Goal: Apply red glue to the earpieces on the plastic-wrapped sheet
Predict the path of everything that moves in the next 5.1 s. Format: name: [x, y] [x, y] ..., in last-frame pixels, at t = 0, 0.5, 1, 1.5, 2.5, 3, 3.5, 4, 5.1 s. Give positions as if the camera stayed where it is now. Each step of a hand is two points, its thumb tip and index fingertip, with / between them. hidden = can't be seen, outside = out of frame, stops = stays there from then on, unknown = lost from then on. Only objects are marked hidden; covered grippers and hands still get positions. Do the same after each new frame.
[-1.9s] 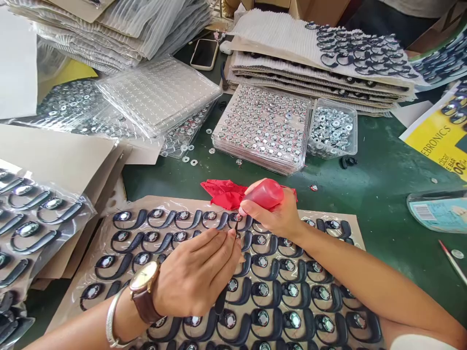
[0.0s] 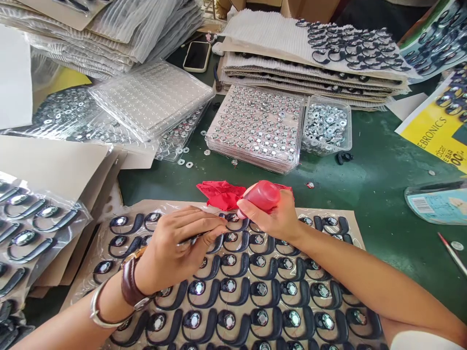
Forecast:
red glue squeeze bottle: [261, 197] [281, 183] [302, 193] [291, 199] [300, 194] [297, 192] [295, 194] [330, 192] [317, 216]
black tweezers: [198, 236] [201, 248] [245, 265] [260, 249] [263, 248] [255, 262] [239, 248] [234, 250] [263, 308]
left hand: [219, 231]/[229, 229] [222, 238]/[233, 236] [248, 266]/[261, 249] [263, 275]/[271, 256] [266, 272]/[271, 253] [262, 260]/[271, 247] [249, 242]/[266, 239] [252, 239]/[265, 238] [269, 306]/[279, 283]
right hand: [238, 206]/[246, 210] [264, 193]/[263, 198] [282, 200]/[281, 200] [269, 210]/[270, 200] [278, 198]/[277, 204] [278, 197]/[279, 209] [276, 199]/[278, 211] [317, 204]/[305, 206] [292, 226]/[293, 223]

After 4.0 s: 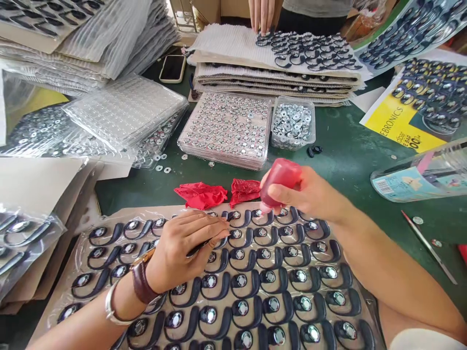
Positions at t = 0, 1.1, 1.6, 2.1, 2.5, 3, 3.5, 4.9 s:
red glue squeeze bottle: [279, 182] [275, 205] [266, 216] [267, 215] [271, 215] [271, 209] [272, 208] [307, 207]
black tweezers: [201, 245] [228, 296] [240, 271] [236, 298] [237, 296] [237, 295] [235, 291] [225, 299]
left hand: [220, 234]/[230, 231] [233, 293]/[246, 271] [237, 304]/[250, 277] [234, 302]/[249, 276] [234, 302]/[249, 275] [235, 298]/[249, 273] [232, 291]/[247, 270] [233, 288]/[248, 275]
right hand: [267, 193]/[263, 197] [253, 217]/[257, 215] [245, 233]/[250, 223] [246, 230]/[252, 224] [249, 230]/[254, 221] [249, 221]/[253, 219] [250, 218]/[256, 223] [293, 222]/[284, 214]

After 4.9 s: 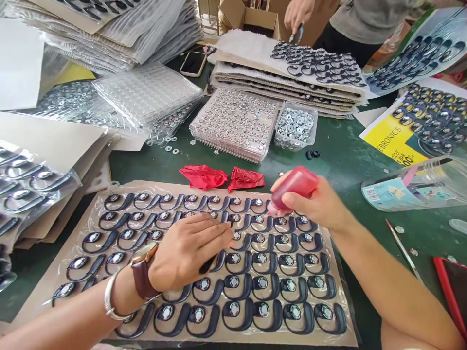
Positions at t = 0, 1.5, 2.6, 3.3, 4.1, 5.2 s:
red glue squeeze bottle: [293, 189] [267, 213] [265, 216] [306, 214] [266, 247] [268, 237]
black tweezers: [212, 258] [223, 293] [210, 270] [208, 276] [216, 336] [214, 334]
left hand: [220, 250]/[235, 243] [220, 298]/[237, 273] [217, 264]/[235, 258] [221, 268]/[238, 264] [218, 330]/[236, 304] [216, 324]/[236, 301]
right hand: [280, 200]/[274, 195] [246, 222]/[250, 216] [245, 227]/[248, 223] [291, 234]/[282, 218] [242, 264]/[248, 254] [247, 248]/[250, 242]

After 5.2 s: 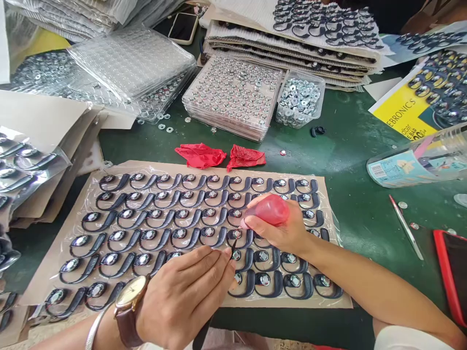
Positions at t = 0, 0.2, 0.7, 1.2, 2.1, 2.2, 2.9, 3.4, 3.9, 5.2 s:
red glue squeeze bottle: [268, 211] [271, 210] [270, 213] [297, 209] [267, 252] [267, 252] [274, 244] [274, 238] [272, 244] [274, 281]
black tweezers: [215, 298] [212, 295] [207, 280] [199, 272] outside outside [217, 343] [213, 342] [205, 325] outside
left hand: [217, 290]/[236, 270] [220, 286]/[236, 268] [215, 272]/[234, 264] [222, 260]/[236, 259] [227, 336]/[238, 307] [227, 337]/[238, 309] [226, 331]/[236, 306] [222, 328]/[235, 304] [217, 310]/[234, 300] outside/[237, 344]
right hand: [247, 221]/[249, 216] [250, 217]/[255, 224] [249, 223]/[253, 222] [281, 230]/[275, 222] [242, 269]/[246, 254] [242, 269]/[246, 256] [248, 255]/[254, 247] [251, 246]/[256, 250] [249, 255]/[252, 254] [247, 302]/[250, 275]

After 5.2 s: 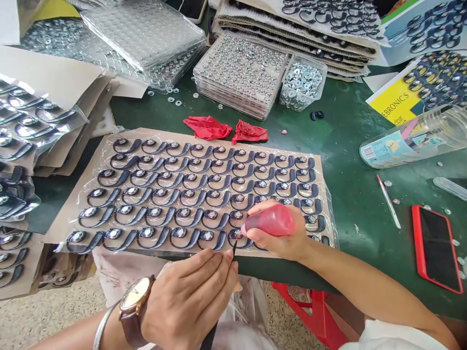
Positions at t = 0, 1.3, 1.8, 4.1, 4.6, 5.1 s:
red glue squeeze bottle: [271, 221] [277, 215] [277, 214] hidden [339, 175] [335, 175]
black tweezers: [220, 301] [218, 296] [216, 295] [228, 251] [228, 248] [232, 244]
left hand: [227, 295]/[237, 272] [225, 290]/[235, 271] [224, 283]/[236, 266] [225, 240]/[238, 229] [230, 238]/[237, 233] [227, 234]/[236, 230]
right hand: [247, 235]/[250, 219] [253, 221]/[257, 220] [253, 219]/[255, 218] unknown

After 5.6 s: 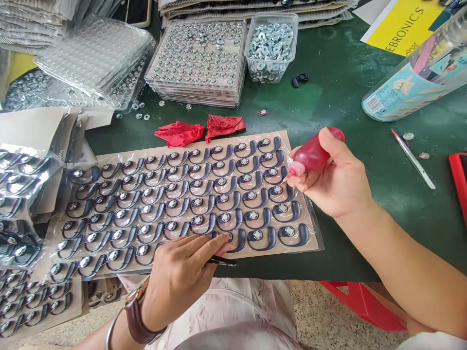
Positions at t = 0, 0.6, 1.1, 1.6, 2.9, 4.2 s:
red glue squeeze bottle: [314, 154] [313, 154] [306, 162] [266, 105] [243, 220] [248, 209]
black tweezers: [219, 261] [222, 258] [196, 274] hidden [212, 305] [205, 303]
left hand: [213, 247]/[227, 237] [223, 244]/[228, 240] [201, 265]/[206, 250] unknown
right hand: [323, 131]/[303, 156] [320, 132]/[300, 156] [327, 140]/[285, 165] [251, 101]/[250, 107] [219, 240]/[225, 226] [225, 220]/[229, 213]

